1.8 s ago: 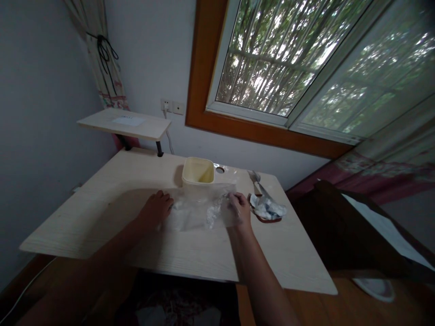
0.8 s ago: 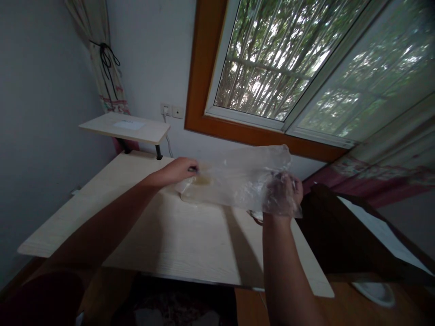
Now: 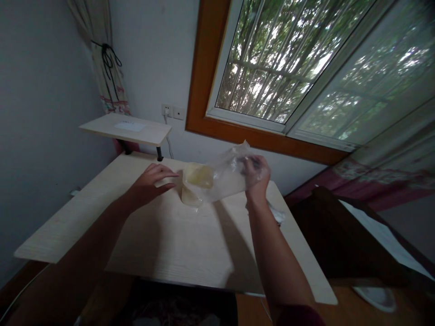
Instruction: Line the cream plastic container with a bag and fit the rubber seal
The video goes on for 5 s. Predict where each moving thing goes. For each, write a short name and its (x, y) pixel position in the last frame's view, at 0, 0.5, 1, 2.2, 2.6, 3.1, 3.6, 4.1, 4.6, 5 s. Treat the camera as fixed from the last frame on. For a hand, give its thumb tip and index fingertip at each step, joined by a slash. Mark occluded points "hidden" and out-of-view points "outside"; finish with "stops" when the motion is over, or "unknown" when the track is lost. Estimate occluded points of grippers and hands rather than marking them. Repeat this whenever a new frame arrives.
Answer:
clear plastic bag: (223, 176) (218, 169) (204, 172) (198, 174) (197, 174) (198, 172) (199, 173) (199, 174) (200, 169) (200, 172)
left hand: (175, 185)/(178, 177) (189, 183)/(194, 180) (185, 175)/(192, 159) (192, 176)/(194, 160) (192, 173)/(189, 173) (195, 170)/(191, 170) (191, 167)/(188, 170) (190, 165)/(186, 168) (176, 160)/(171, 163) (175, 173)/(169, 173)
right hand: (246, 156)/(246, 158) (246, 155)/(246, 155) (213, 162)/(213, 162) (198, 176)/(205, 163) (203, 170)/(209, 162) (203, 166)/(212, 162) (207, 166)/(213, 164) (207, 166)/(208, 173) (228, 165)/(230, 168) (229, 176)/(234, 174)

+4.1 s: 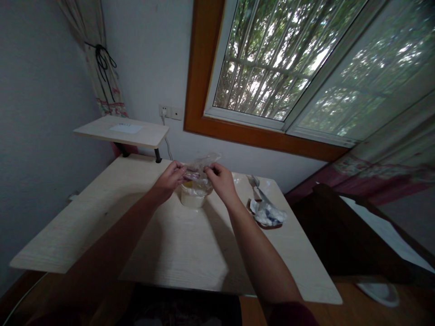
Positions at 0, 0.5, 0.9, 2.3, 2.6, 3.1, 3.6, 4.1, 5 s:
clear plastic bag: (197, 176) (198, 171) (198, 174) (197, 183) (197, 176) (194, 167) (194, 171) (195, 180) (197, 179)
left hand: (187, 168)/(184, 170) (173, 162)/(168, 166) (173, 175)/(167, 176) (174, 192)/(171, 183) (171, 174)/(168, 169) (183, 173)/(184, 161) (180, 176)/(179, 166) (173, 190)/(175, 176) (181, 185)/(182, 169)
right hand: (206, 168)/(207, 175) (226, 165)/(229, 168) (228, 177)/(233, 175) (222, 188)/(226, 179) (225, 179)/(227, 169) (206, 182)/(198, 171) (211, 180)/(205, 170) (223, 190)/(222, 173) (214, 184)/(216, 172)

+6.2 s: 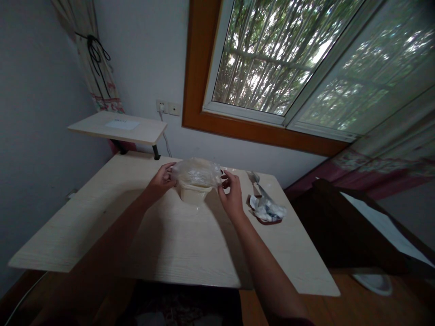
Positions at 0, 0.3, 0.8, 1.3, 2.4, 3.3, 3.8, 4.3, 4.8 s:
left hand: (179, 181)/(175, 164) (174, 181)/(172, 165) (178, 183)/(175, 164) (174, 176)/(172, 163) (172, 174)/(164, 164) (192, 177)/(197, 167) (191, 175)/(193, 164) (177, 176)/(184, 170) (179, 178)/(181, 177)
right hand: (221, 186)/(224, 171) (227, 183)/(234, 174) (205, 191)/(200, 176) (209, 196)/(204, 192) (206, 200)/(203, 198) (208, 189)/(203, 188) (209, 181)/(209, 173) (208, 193)/(209, 184) (209, 193)/(208, 185)

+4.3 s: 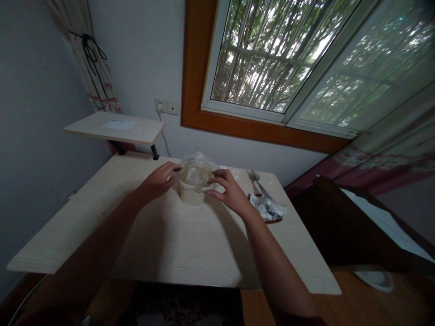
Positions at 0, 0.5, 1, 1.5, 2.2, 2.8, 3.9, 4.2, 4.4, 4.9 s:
clear plastic bag: (197, 171) (196, 173) (193, 175) (194, 175) (192, 176) (188, 180) stops
left hand: (175, 176)/(182, 170) (177, 178)/(179, 178) (171, 187)/(178, 184) (178, 186)/(183, 166) (174, 171)/(181, 166) (177, 167)/(178, 166) (171, 184)/(173, 176) (171, 191)/(174, 182) (171, 187)/(172, 185) (168, 196)/(170, 197)
right hand: (207, 193)/(207, 184) (208, 194)/(206, 185) (210, 186)/(206, 177) (207, 184)/(207, 167) (201, 187)/(205, 164) (198, 196)/(201, 168) (198, 190)/(201, 169) stops

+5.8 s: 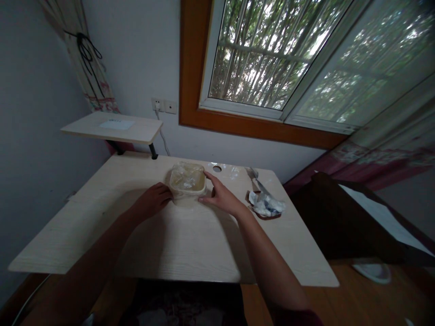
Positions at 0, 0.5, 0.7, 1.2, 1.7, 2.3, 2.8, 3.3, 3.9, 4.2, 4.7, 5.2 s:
left hand: (170, 199)/(175, 199) (175, 206)/(180, 200) (182, 206)/(183, 199) (181, 206)/(182, 205) (186, 203)/(185, 199) (184, 207)/(184, 206) (188, 204)/(190, 198) (185, 202)/(187, 200) (185, 206)/(187, 205) (186, 205)/(185, 205) (187, 205)/(187, 204) (188, 209)/(187, 208)
right hand: (200, 201)/(204, 171) (205, 196)/(205, 188) (206, 195)/(203, 193) (208, 199)/(204, 197) (205, 199)/(202, 196) (205, 203)/(203, 201) (208, 193)/(206, 190) (208, 198)/(206, 197) (207, 193)/(210, 185) stops

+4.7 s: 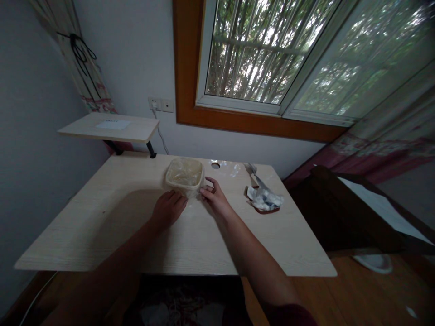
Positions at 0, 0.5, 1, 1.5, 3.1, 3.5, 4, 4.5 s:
clear plastic bag: (185, 175) (185, 175) (186, 175) (187, 178) hidden (194, 186) stops
cream plastic container: (185, 178) (185, 178) (185, 181) (187, 185) (191, 191) (193, 191) stops
left hand: (185, 202)/(185, 201) (186, 206)/(185, 204) (180, 191)/(183, 179) (180, 198)/(176, 192) (188, 210)/(176, 171) (177, 204)/(172, 173) (178, 178)/(183, 176) (183, 180)/(183, 180)
right hand: (201, 189)/(206, 179) (204, 188)/(209, 181) (195, 189)/(193, 181) (197, 197)/(197, 192) unknown

